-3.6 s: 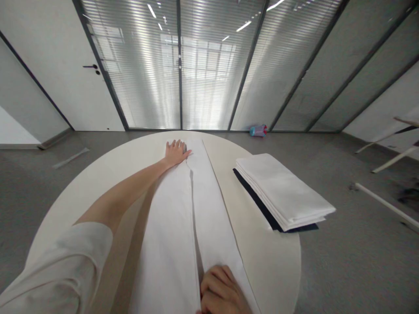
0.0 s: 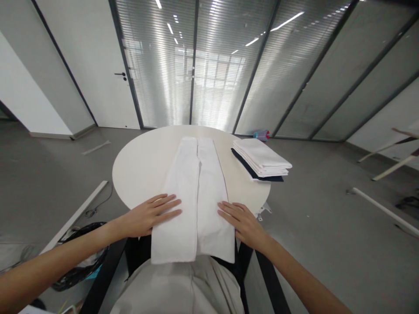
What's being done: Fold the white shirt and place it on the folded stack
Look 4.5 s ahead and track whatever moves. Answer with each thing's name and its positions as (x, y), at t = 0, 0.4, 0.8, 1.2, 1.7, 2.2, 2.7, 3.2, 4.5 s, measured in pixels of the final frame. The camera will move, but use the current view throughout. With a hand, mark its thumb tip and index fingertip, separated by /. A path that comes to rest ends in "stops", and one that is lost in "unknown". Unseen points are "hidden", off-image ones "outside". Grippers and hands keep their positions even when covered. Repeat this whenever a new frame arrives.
white shirt: (196, 196) (198, 174) (197, 173) (197, 172) (196, 174) (197, 175) stops
left hand: (160, 221)/(182, 212) (172, 185)/(176, 185) (174, 174)/(174, 183) (169, 180)/(167, 188) (168, 184)/(163, 192) (171, 187)/(160, 196) (187, 173)/(189, 168) (196, 191)/(196, 175) (168, 204)/(171, 194)
right hand: (237, 224)/(216, 212) (226, 190)/(221, 191) (222, 189)/(217, 185) (225, 186)/(228, 177) (225, 188)/(227, 181) (228, 193)/(228, 184) (204, 177)/(208, 168) (198, 188)/(205, 174) (231, 199)/(231, 192)

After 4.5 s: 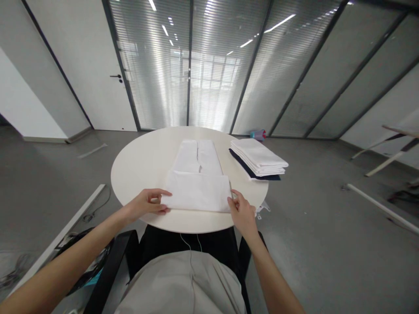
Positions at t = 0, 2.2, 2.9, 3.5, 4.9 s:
white shirt: (198, 179) (195, 175) (196, 178) (195, 169) (195, 182)
left hand: (168, 206)/(171, 195) (199, 149)/(199, 146) (184, 139)/(182, 137) (180, 132)/(181, 131) (189, 163)/(183, 169)
right hand: (229, 198)/(230, 191) (204, 141)/(208, 137) (206, 141)/(209, 141) (212, 135)/(210, 131) (205, 159)/(208, 165)

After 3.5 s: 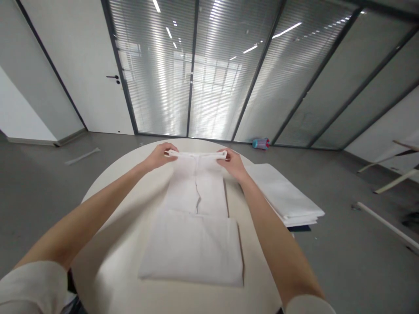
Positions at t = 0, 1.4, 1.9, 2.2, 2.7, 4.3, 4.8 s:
white shirt: (195, 222) (194, 239) (194, 233) (194, 231) (195, 234) (197, 199) (199, 197)
left hand: (176, 157)/(178, 155) (187, 202)/(179, 209) (193, 188)/(196, 182) (195, 195)/(195, 183) (172, 213)/(176, 212) (154, 197)/(178, 198) (179, 192)/(176, 195)
right hand: (218, 162)/(216, 156) (208, 200)/(212, 204) (196, 193)/(198, 182) (206, 197)/(210, 183) (222, 220)/(217, 215) (228, 179)/(225, 178) (224, 198)/(231, 183)

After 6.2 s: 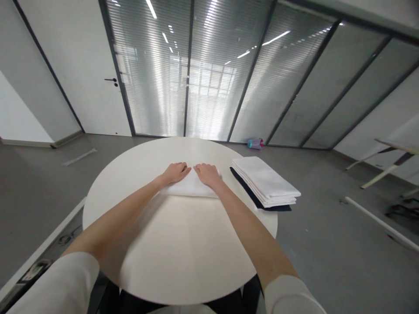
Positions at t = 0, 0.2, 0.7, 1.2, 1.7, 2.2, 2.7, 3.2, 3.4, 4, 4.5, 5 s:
white shirt: (192, 184) (192, 184) (191, 184) (193, 186) (189, 172) (190, 175) (190, 175) (190, 188) (191, 201) (210, 201) (272, 174) (272, 174)
left hand: (190, 169)/(187, 171) (191, 169)/(184, 173) (189, 168)/(186, 169) (184, 173)/(179, 172) (178, 184)/(178, 182) (182, 184)/(188, 174) (190, 172)/(190, 162) (187, 188)/(188, 173) (184, 202)/(189, 187) (201, 217)/(220, 222) (267, 183)/(278, 184) (257, 168)/(245, 158)
right hand: (195, 168)/(197, 170) (197, 169)/(199, 171) (196, 168)/(198, 168) (201, 174)/(206, 175) (201, 188)/(203, 181) (196, 187)/(196, 175) (191, 168)/(193, 161) (188, 181)/(194, 172) (198, 186)/(204, 186) (226, 189)/(222, 187) (285, 170)/(282, 172) (278, 158)/(283, 155)

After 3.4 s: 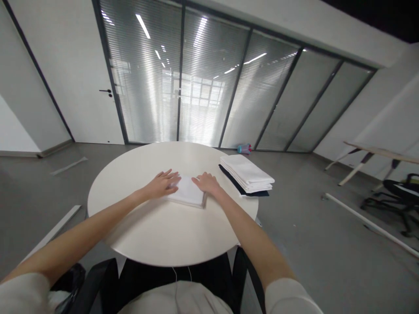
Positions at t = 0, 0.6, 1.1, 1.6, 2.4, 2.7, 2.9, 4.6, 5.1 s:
white shirt: (186, 191) (200, 181) (250, 164) (250, 164) (247, 170) (247, 170) (247, 170) (213, 147) (214, 149)
stack of folded white and navy clothes: (246, 174) (246, 174) (246, 174) (246, 174) (246, 174) (246, 174) (246, 174) (214, 163) (215, 164)
left hand: (179, 192)/(183, 180) (194, 197)/(209, 200) (246, 171)/(255, 172) (240, 162)/(230, 155) (246, 150)/(247, 152) (253, 161)/(253, 161) (253, 162)/(254, 161) unknown
right hand: (191, 179)/(196, 180) (213, 175)/(211, 175) (261, 162)/(260, 164) (256, 153)/(261, 152) (245, 158)/(247, 152) (249, 172)/(253, 163) (249, 172)/(253, 164) (226, 157)/(224, 164) (233, 159)/(230, 164)

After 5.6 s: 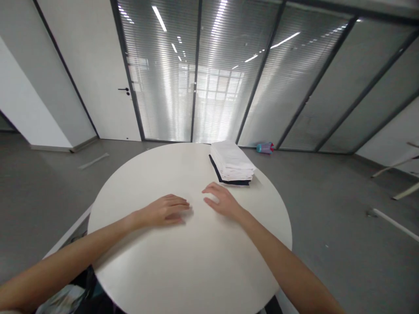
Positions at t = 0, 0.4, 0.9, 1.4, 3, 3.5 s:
white shirt: (232, 158) (232, 158) (232, 158) (232, 158) (220, 157) (154, 176)
stack of folded white and navy clothes: (234, 174) (234, 174) (234, 174) (234, 174) (219, 179) (156, 204)
left hand: (181, 221)/(192, 211) (167, 247)/(185, 220) unknown
right hand: (206, 197)/(203, 197) (199, 239)/(187, 215) (198, 245)/(186, 214) (198, 245)/(186, 214) (228, 162)/(228, 167) (172, 178)/(179, 185)

